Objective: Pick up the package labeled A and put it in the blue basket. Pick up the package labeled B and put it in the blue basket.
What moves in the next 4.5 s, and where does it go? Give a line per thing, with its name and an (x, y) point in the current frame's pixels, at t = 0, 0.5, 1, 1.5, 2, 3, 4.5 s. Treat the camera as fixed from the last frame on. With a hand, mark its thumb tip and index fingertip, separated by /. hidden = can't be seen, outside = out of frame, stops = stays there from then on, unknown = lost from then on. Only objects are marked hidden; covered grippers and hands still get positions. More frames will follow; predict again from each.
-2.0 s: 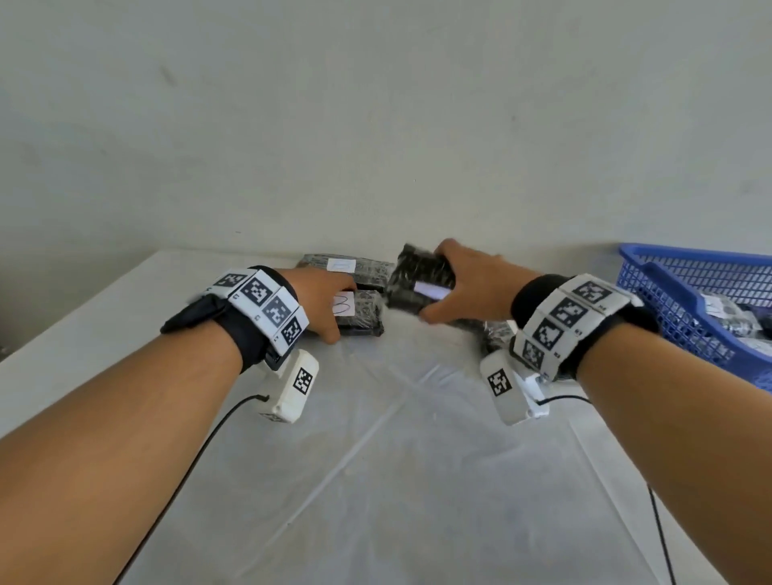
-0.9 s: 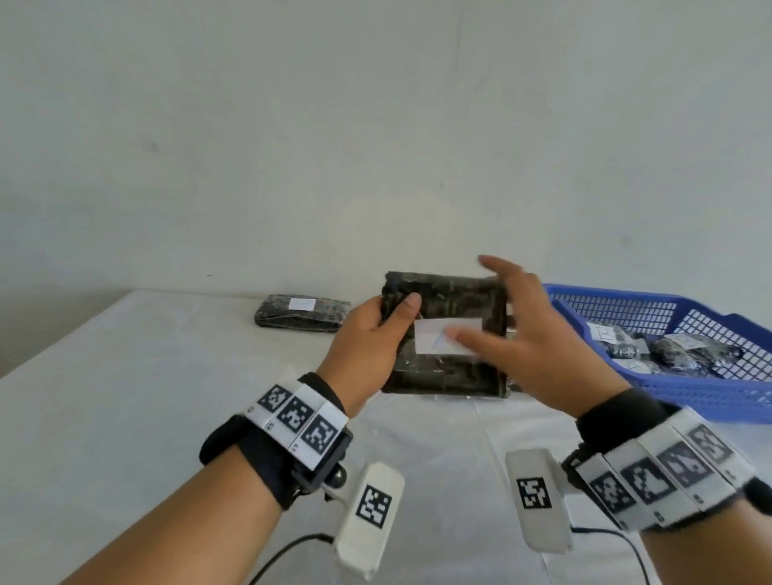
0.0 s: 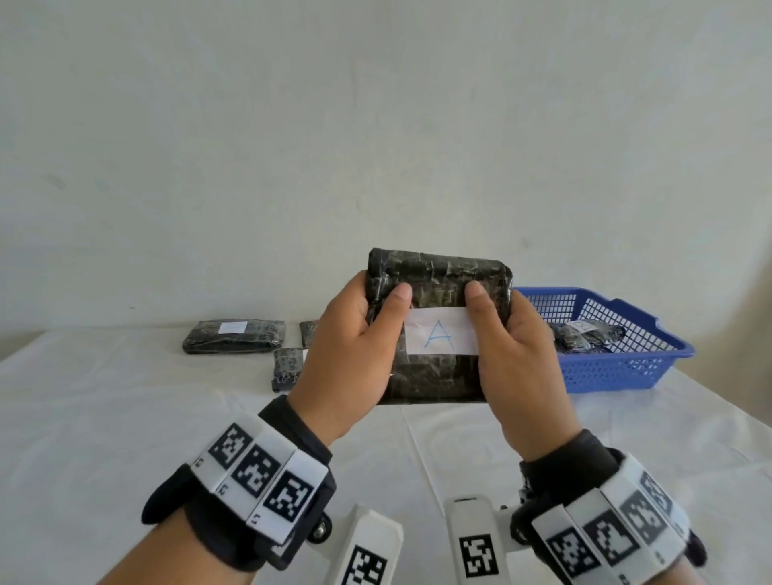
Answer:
square dark package labeled A: (439, 327) (586, 298) (587, 307) (588, 331) (509, 323) stops
long dark package labeled B: (234, 337) (234, 337) (234, 337) (234, 337) (250, 339) (325, 272) (348, 262)
left hand: (405, 282)/(420, 288) (492, 286)/(503, 303) (532, 304)/(528, 294) (519, 330)/(508, 323) (256, 331)/(249, 314) (295, 308)/(278, 243) (254, 209)/(273, 244)
right hand: (472, 284)/(461, 312) (591, 318)/(594, 323) (604, 294)/(604, 290) (596, 334)/(604, 342) (313, 329)/(328, 341) (326, 244)/(324, 251) (386, 206)/(383, 253)

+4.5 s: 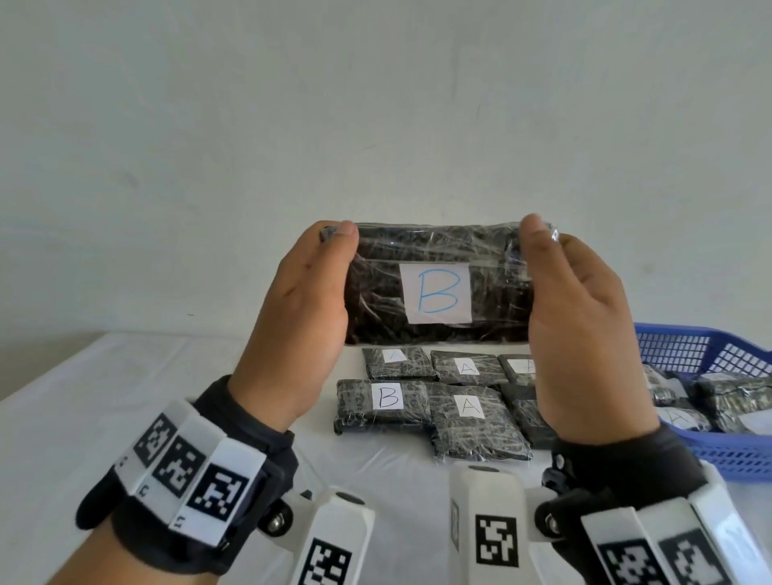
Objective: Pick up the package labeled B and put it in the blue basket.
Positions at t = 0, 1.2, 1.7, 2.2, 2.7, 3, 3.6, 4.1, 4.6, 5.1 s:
long dark package labeled B: (439, 283) (435, 273) (433, 268) (425, 250) (432, 250) (425, 247) (452, 253) (438, 254) (434, 253) (436, 247)
left hand: (357, 211)/(366, 260) (406, 249)/(388, 241) (370, 248)/(377, 250) (369, 222)/(369, 211) (405, 247)/(373, 212) (369, 236)/(370, 212) (362, 231)/(397, 252) (403, 239)/(397, 246) (388, 226)/(387, 241) (328, 205)/(377, 229)
right hand: (536, 214)/(517, 280) (446, 232)/(499, 243) (474, 229)/(489, 248) (504, 229)/(514, 217) (437, 239)/(526, 205) (463, 233)/(512, 207) (495, 255)/(512, 211) (466, 241)/(504, 235) (453, 237)/(505, 235) (557, 233)/(490, 259)

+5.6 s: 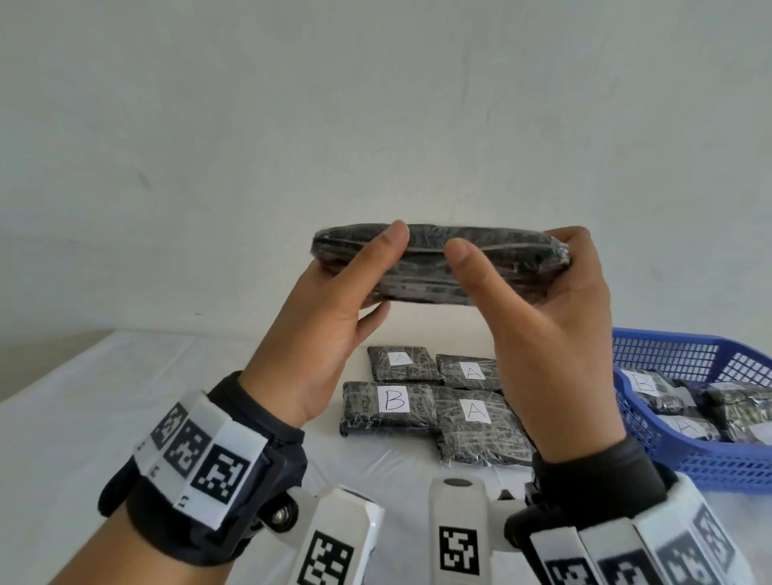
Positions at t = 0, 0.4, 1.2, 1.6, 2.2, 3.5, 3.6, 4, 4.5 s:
long dark package labeled B: (439, 262) (430, 279) (450, 291) (451, 273) (454, 261) (442, 260) (459, 283) (454, 262) (442, 265)
left hand: (398, 238)/(416, 241) (367, 191)/(365, 249) (417, 245)/(408, 259) (370, 245)/(405, 245) (418, 262)/(391, 222) (391, 269)/(399, 252) (395, 270)/(417, 275) (407, 237)/(409, 255) (399, 237)/(405, 248)
right hand: (463, 248)/(501, 255) (528, 228)/(518, 277) (456, 247)/(546, 252) (547, 234)/(529, 239) (464, 246)/(560, 238) (458, 261)/(522, 210) (491, 261)/(520, 223) (540, 218)/(523, 245) (460, 250)/(517, 247)

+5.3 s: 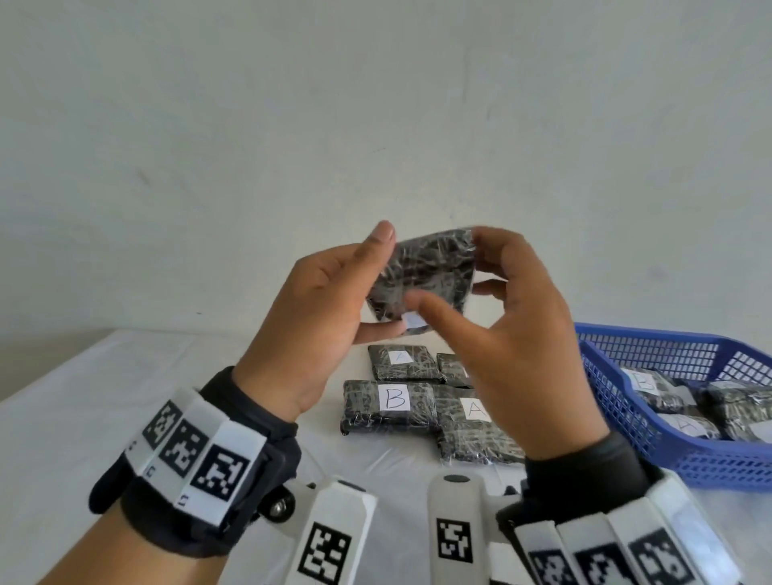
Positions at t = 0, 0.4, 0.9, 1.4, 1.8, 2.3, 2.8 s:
long dark package labeled B: (422, 279) (436, 278) (440, 272) (450, 284) (441, 284) (398, 282) (361, 288)
left hand: (389, 235)/(422, 277) (417, 256)/(436, 264) (441, 292)/(390, 184) (417, 268)/(436, 263) (409, 286)/(419, 262) (391, 291)/(397, 272) (354, 281)/(359, 275)
right hand: (406, 296)/(452, 242) (455, 254)/(441, 267) (457, 306)/(487, 240) (482, 288)/(450, 273) (466, 284)/(440, 268) (411, 306)/(440, 275) (321, 277)/(401, 262)

